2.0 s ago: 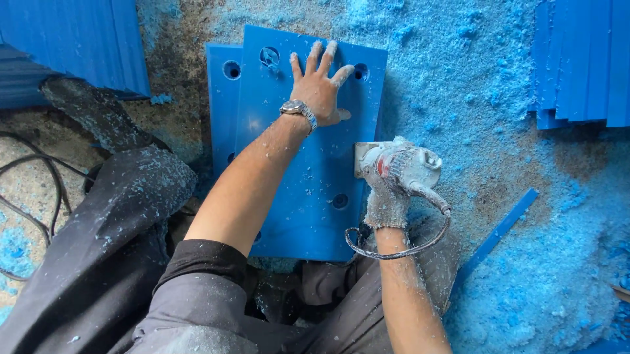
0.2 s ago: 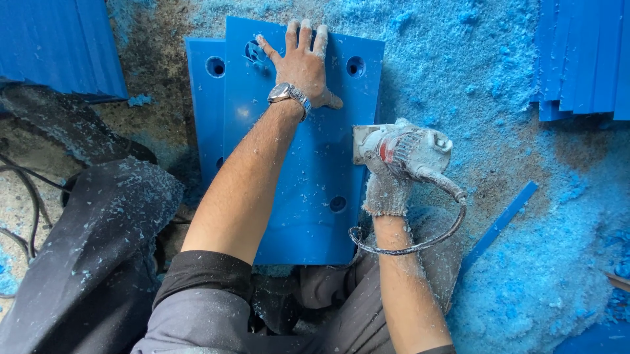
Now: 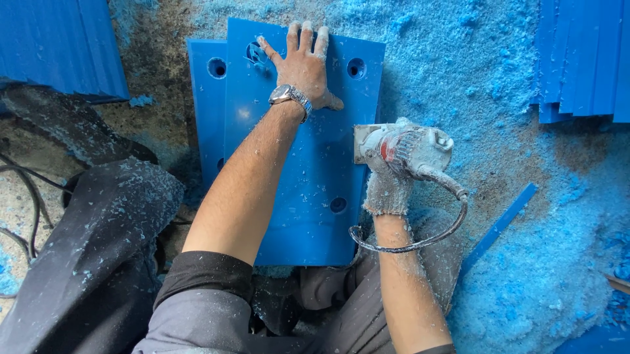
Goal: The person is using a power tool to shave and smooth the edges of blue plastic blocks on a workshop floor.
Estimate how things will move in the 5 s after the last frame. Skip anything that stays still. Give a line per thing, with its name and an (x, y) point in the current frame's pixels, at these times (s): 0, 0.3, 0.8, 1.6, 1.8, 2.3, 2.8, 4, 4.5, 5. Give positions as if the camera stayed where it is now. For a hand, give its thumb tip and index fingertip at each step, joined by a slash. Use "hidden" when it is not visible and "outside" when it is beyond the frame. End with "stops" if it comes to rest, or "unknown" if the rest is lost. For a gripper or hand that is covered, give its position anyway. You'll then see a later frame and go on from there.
corded handheld trim router: (408, 148) (410, 145) (411, 137) (413, 126) (414, 122) (417, 115) (418, 108) (427, 85) (430, 75) (433, 66)
left hand: (340, 108)/(323, 26) (340, 108)/(323, 25) (340, 106)/(323, 25) (341, 105)/(324, 24) (341, 105)/(323, 24) (342, 106)/(324, 23) (342, 105)/(324, 21) (345, 102)/(325, 18) stops
right hand: (368, 156)/(387, 139) (369, 153)/(389, 136) (369, 143)/(386, 129) (370, 136)/(395, 116) (372, 132)/(398, 111) (374, 127)/(401, 106) (376, 118)/(402, 98) (384, 98)/(412, 78) (386, 89)/(419, 71) (389, 79)/(421, 58)

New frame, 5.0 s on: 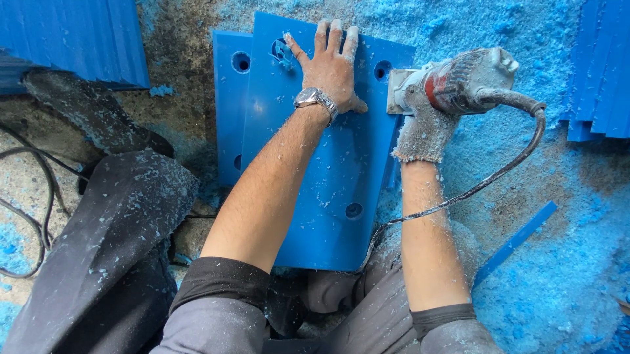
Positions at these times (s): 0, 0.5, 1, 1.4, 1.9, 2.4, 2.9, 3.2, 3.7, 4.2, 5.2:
corded handheld trim router: (456, 85) (461, 75) (466, 66) (470, 58) (475, 48) (477, 37) (481, 29) (482, 26) (483, 18) (475, 36) (483, 67)
long blue plastic plate with holes: (320, 145) (321, 144) (321, 144) (322, 144) (322, 143) (323, 143) (324, 143) (323, 143) (324, 143) (320, 146) (324, 157)
left hand: (365, 111)/(354, 26) (366, 111)/(354, 26) (368, 110)/(357, 24) (368, 108)/(357, 23) (370, 110)/(358, 21) (369, 108)/(358, 21) (370, 110)/(359, 20) (372, 110)/(358, 20) (372, 110)/(358, 21) (369, 112)/(356, 24) (359, 107)/(342, 45)
right hand: (411, 94)/(444, 76) (414, 86)/(450, 69) (418, 77)/(454, 60) (422, 69)/(457, 54) (425, 61)/(461, 44) (428, 53)/(463, 37) (431, 45)/(464, 29) (431, 43)/(467, 27) (430, 40)/(467, 24) (427, 51)/(465, 33) (446, 67)/(478, 47)

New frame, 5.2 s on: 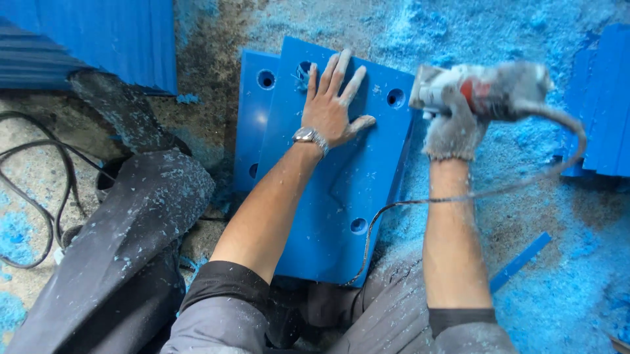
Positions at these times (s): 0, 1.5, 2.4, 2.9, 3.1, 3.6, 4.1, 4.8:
corded handheld trim router: (484, 93) (442, 271) (421, 256) (425, 257) (428, 257) (427, 251) stops
long blue plastic plate with holes: (330, 164) (303, 173) (302, 181) (298, 176) (296, 173) stops
left hand: (367, 121)/(357, 63) (358, 242)/(385, 219) (382, 278)/(385, 234) (383, 269)/(390, 235) (382, 267)/(389, 233) (383, 266)/(391, 231) (388, 269)/(373, 226) (385, 262)/(374, 228)
right hand: (451, 91)/(480, 75) (420, 260)/(434, 255) (394, 260)/(411, 241) (396, 260)/(410, 244) (398, 260)/(413, 244) (400, 256)/(408, 243) (397, 256)/(416, 238) (397, 252)/(405, 241)

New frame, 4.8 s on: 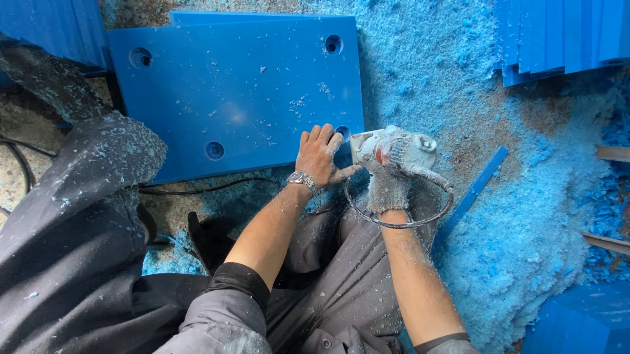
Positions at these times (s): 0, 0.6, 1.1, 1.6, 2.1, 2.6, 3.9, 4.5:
corded handheld trim router: (397, 151) (399, 146) (399, 142) (400, 137) (400, 132) (401, 128) (405, 111) (405, 101)
left hand: (355, 172)/(338, 141) (356, 167)/(340, 141) (358, 162)/(341, 141) (356, 159)/(341, 141) (356, 154)/(341, 143) stops
right hand: (366, 162)/(374, 152) (369, 156)/(376, 146) (369, 153)/(375, 144) (366, 146)/(377, 135) (365, 141)/(378, 128) (368, 141)/(373, 131) (369, 123)/(383, 109) (370, 115)/(384, 102)

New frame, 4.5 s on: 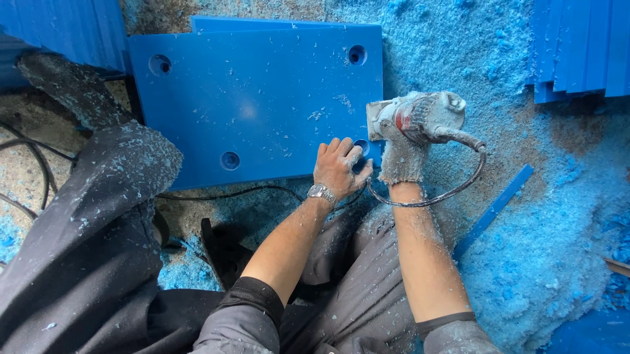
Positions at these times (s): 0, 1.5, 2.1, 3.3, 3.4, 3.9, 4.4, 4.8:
corded handheld trim router: (420, 117) (424, 89) (426, 79) (433, 56) (433, 55) (419, 113) stops
long blue plastic plate with holes: (261, 106) (261, 102) (262, 101) (264, 101) (264, 100) (263, 126) (257, 125) (257, 124)
left hand: (368, 165)/(357, 154) (369, 162)/(359, 151) (371, 161)/(361, 151) (371, 160)/(362, 153) (371, 162)/(362, 153) (356, 193)/(354, 180) (339, 81)/(330, 54) (342, 78)/(335, 58)
right hand: (383, 129)/(398, 116) (385, 102)/(413, 84) (388, 91)/(417, 73) (392, 69)/(420, 51) (393, 69)/(422, 52) (384, 122)/(407, 103) (382, 129)/(404, 111) (383, 122)/(403, 106)

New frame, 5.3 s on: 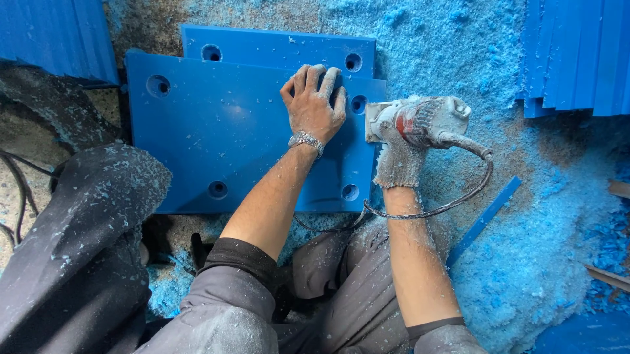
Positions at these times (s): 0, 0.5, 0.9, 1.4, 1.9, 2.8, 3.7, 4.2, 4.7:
corded handheld trim router: (421, 122) (423, 116) (426, 111) (428, 103) (431, 96) (435, 81) (437, 67) (439, 62) (443, 56)
left hand: (340, 92)/(334, 71) (341, 92)/(336, 71) (342, 91)/(336, 70) (346, 95)/(336, 70) (355, 99)/(337, 69) stops
right hand: (382, 130)/(404, 112) (384, 124)/(410, 106) (386, 118)/(413, 98) (389, 114)/(416, 95) (392, 107)/(420, 89) (393, 94)/(424, 72) (396, 79)/(427, 58) (397, 74)/(428, 54) (401, 71)/(433, 50)

